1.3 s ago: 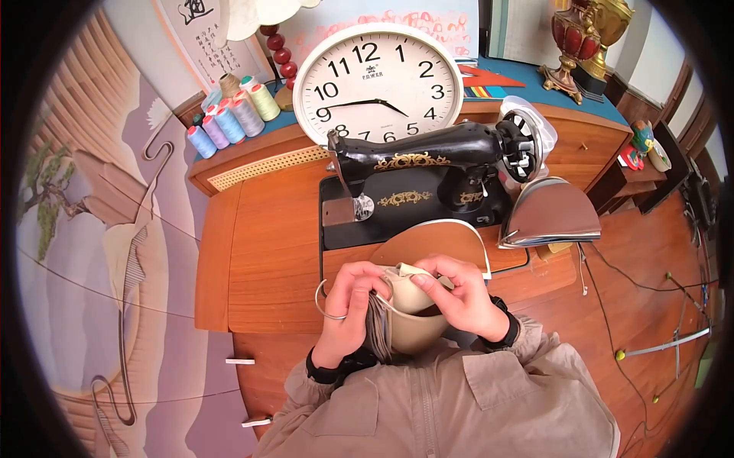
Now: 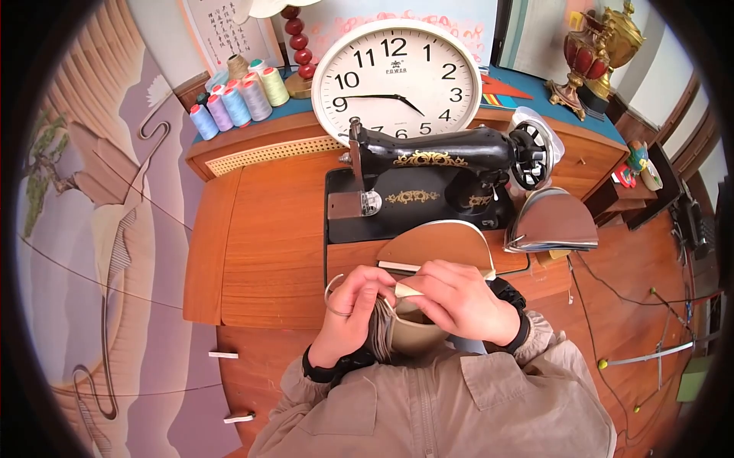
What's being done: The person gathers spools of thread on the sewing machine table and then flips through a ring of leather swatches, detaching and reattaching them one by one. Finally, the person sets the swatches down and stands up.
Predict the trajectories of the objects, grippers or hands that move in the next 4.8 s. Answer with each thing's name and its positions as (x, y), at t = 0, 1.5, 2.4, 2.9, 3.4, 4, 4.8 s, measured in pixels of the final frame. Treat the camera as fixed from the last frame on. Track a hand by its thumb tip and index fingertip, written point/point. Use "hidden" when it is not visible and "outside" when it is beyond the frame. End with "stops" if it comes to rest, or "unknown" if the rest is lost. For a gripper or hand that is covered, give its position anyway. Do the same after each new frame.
ring of grey and beige leather swatches: (397, 330) (396, 335) (397, 336) (398, 329) (386, 330) (371, 326) (407, 329)
cream leather swatch: (407, 292) (426, 310) (411, 295) (395, 298) (400, 331) (386, 323) hidden
tan leather swatch: (438, 244) (438, 244) (438, 244) (438, 244) (438, 244) (443, 244) (425, 291)
left hand: (372, 285)/(387, 281) (366, 290)/(384, 302) (374, 292)/(382, 300) (342, 281)/(366, 273) (333, 285)/(375, 277) (317, 287)/(354, 293) (372, 281)/(390, 297)
right hand: (415, 302)/(409, 286) (413, 303)/(409, 295) (394, 292)/(391, 286) (408, 309)/(400, 294) (405, 286)/(400, 280) (404, 257)/(404, 250) (419, 283)/(408, 273)

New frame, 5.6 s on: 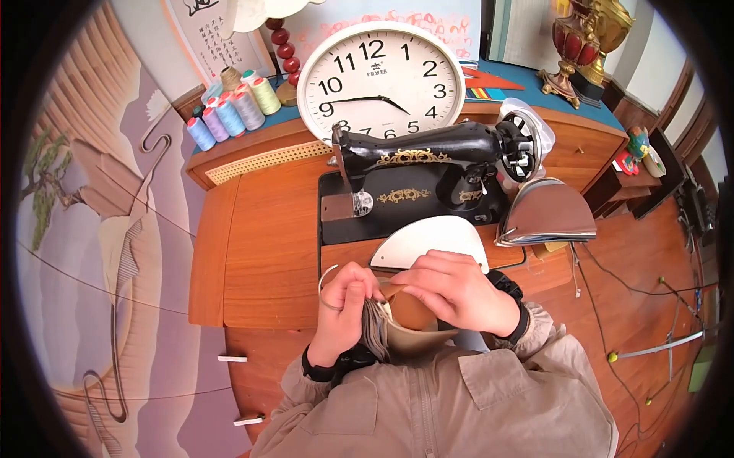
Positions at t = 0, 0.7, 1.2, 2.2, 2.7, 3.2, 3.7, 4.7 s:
ring of grey and beige leather swatches: (392, 330) (364, 328) (352, 323) (386, 326) (383, 333) (363, 328) (378, 327) (389, 328)
tan leather swatch: (411, 309) (387, 324) (368, 319) (409, 324) (409, 325) (387, 309) (404, 308) hidden
white leather swatch: (431, 239) (431, 239) (431, 239) (431, 239) (431, 239) (428, 238) (399, 268) (407, 278)
left hand: (356, 278)/(366, 295) (321, 277)/(350, 281) (301, 278)/(344, 280) (358, 298)/(374, 288) (373, 330)/(383, 300) (333, 306)/(350, 290) (356, 304)/(368, 285) (366, 302)/(373, 284)
right hand: (413, 289)/(405, 276) (389, 306)/(383, 292) (384, 330)/(373, 313) (390, 293)/(387, 295) (390, 290)/(388, 293) (399, 267)/(398, 260) (395, 262)/(387, 254) (406, 307)/(401, 293)

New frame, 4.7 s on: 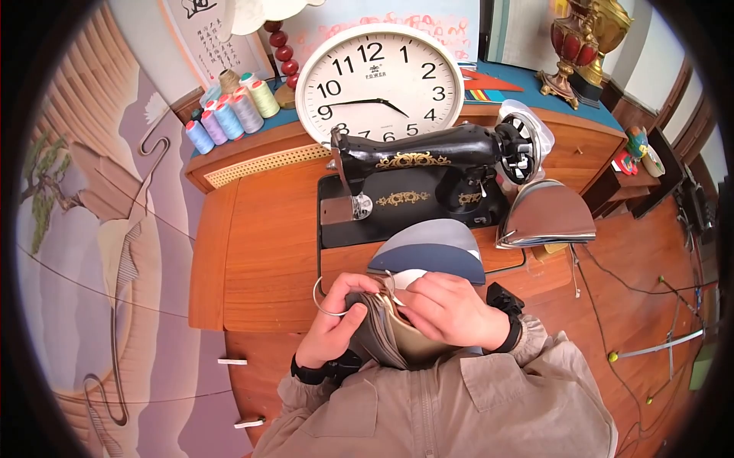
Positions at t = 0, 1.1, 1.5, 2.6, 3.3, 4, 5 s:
ring of grey and beige leather swatches: (390, 332) (366, 330) (380, 329) (390, 339) (373, 336) (381, 337) (368, 339)
white leather swatch: (407, 282) (391, 309) (410, 315) hidden hidden hidden hidden
navy blue leather swatch: (432, 261) (432, 258) (381, 277) (415, 315) (384, 308) (394, 302) (374, 311)
left hand: (366, 306)/(374, 288) (339, 308)/(352, 297) (353, 301)/(364, 291) (372, 314)/(381, 306) (353, 308)/(362, 301) (359, 308)/(367, 290) (345, 314)/(353, 306)
right hand: (406, 311)/(402, 297) (395, 267)/(389, 259) (398, 272)/(388, 267) (411, 295)/(399, 293) (389, 282)/(383, 279) (403, 303)/(391, 284) (395, 311)/(387, 301)

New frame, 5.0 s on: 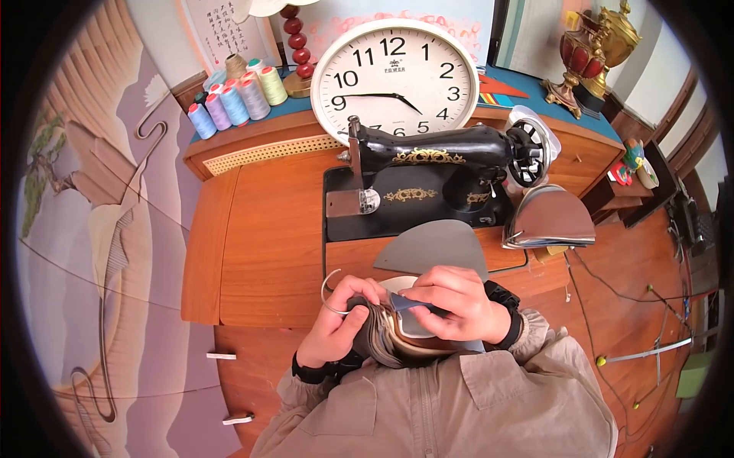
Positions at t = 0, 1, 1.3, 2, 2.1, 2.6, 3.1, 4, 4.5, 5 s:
ring of grey and beige leather swatches: (390, 334) (399, 327) (407, 325) (389, 325) (389, 324) (406, 326) (410, 325) (422, 272) (409, 263) (413, 264)
navy blue leather swatch: (409, 303) (430, 326) (434, 324) (419, 327) (421, 327) (438, 329) hidden hidden hidden hidden
grey leather swatch: (432, 247) (432, 247) (432, 247) (442, 240) (425, 252) (428, 296) (429, 306) hidden hidden hidden
left hand: (367, 308)/(374, 300) (373, 295)/(389, 282) (367, 300)/(380, 290) (351, 302)/(363, 298) (353, 300)/(365, 297) (372, 291)/(381, 290) (373, 289)/(383, 290) (347, 251)/(373, 251) (358, 241)/(377, 242) (418, 252)/(414, 217)
right hand: (415, 306)/(409, 295) (406, 297)/(401, 294) (410, 280)/(405, 280) (400, 261)/(399, 254) (398, 263)/(395, 256) (418, 280)/(409, 275) (425, 308)/(416, 293) (446, 247)/(450, 244) (437, 237)/(439, 233) (433, 240)/(434, 235)

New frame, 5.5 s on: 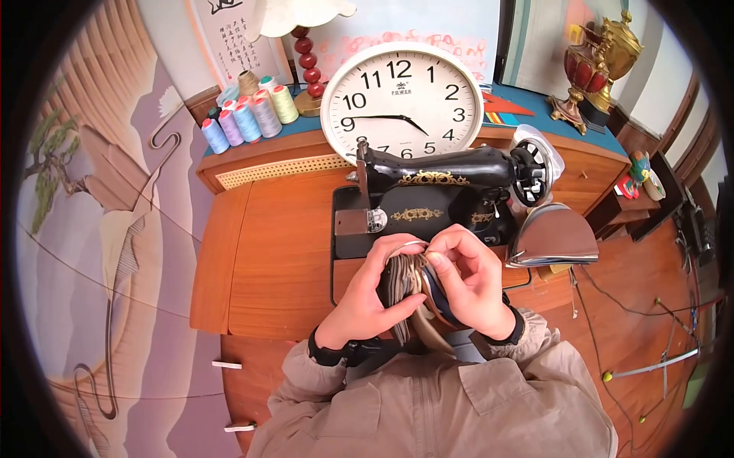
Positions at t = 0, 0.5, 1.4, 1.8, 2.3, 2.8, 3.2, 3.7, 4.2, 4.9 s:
ring of grey and beige leather swatches: (408, 289) (407, 270) (438, 270) (441, 267) (433, 269) (429, 295) (419, 288) (413, 292) (417, 294) (399, 291)
left hand: (421, 297)/(416, 246) (395, 286)/(398, 284) (411, 295)/(410, 288) (419, 304)/(416, 295) (429, 299)/(429, 283) (400, 266)/(410, 257) (369, 268)/(384, 270) (380, 284)/(394, 273) (384, 290)/(400, 282) (432, 327)/(386, 244)
right hand: (431, 257)/(431, 254) (435, 248)/(436, 244) (467, 247)/(470, 244) (464, 249)/(466, 246) (462, 255)/(465, 251) (442, 272)/(445, 267) (431, 270)/(430, 260) (422, 279)/(419, 271) (423, 285)/(421, 277) (406, 272)/(404, 267)

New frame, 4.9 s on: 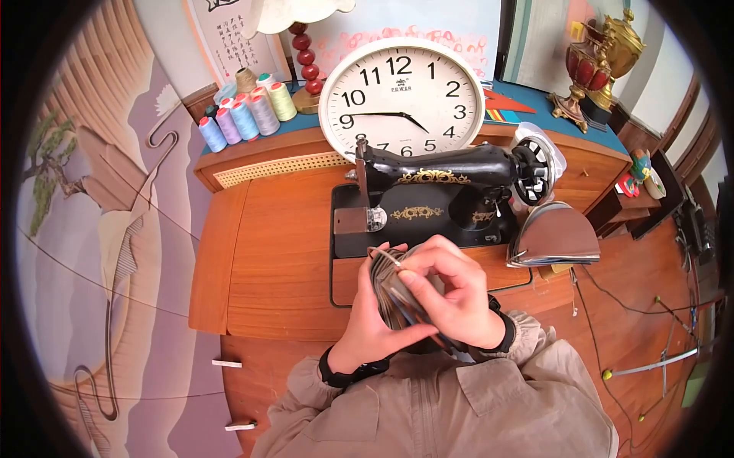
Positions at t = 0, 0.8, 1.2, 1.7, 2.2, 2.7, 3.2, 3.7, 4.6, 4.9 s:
ring of grey and beige leather swatches: (399, 295) (338, 293) (296, 232) (254, 201) (257, 198) (305, 192) stops
ring of leather swatches with brown top: (554, 237) (554, 237) (554, 237) (554, 237) (554, 237) (562, 238) (561, 238) (528, 266) (499, 266) (488, 259)
left hand: (433, 330)/(386, 246) (299, 279)/(321, 246) (277, 260)/(271, 238) (237, 207)/(240, 208) (245, 213)/(221, 200) (341, 256)/(344, 250) (399, 280)/(403, 272) (450, 293)/(448, 270) (463, 276)/(461, 252) (433, 263)/(450, 239)
right hand: (407, 275)/(404, 270) (369, 310)/(354, 258) (375, 282)/(367, 260) (397, 321)/(393, 301) (435, 312)/(432, 296) (535, 270)/(539, 229) (528, 263)/(536, 231) (525, 280)/(530, 261) (483, 304)/(500, 269) (566, 268)/(565, 253)

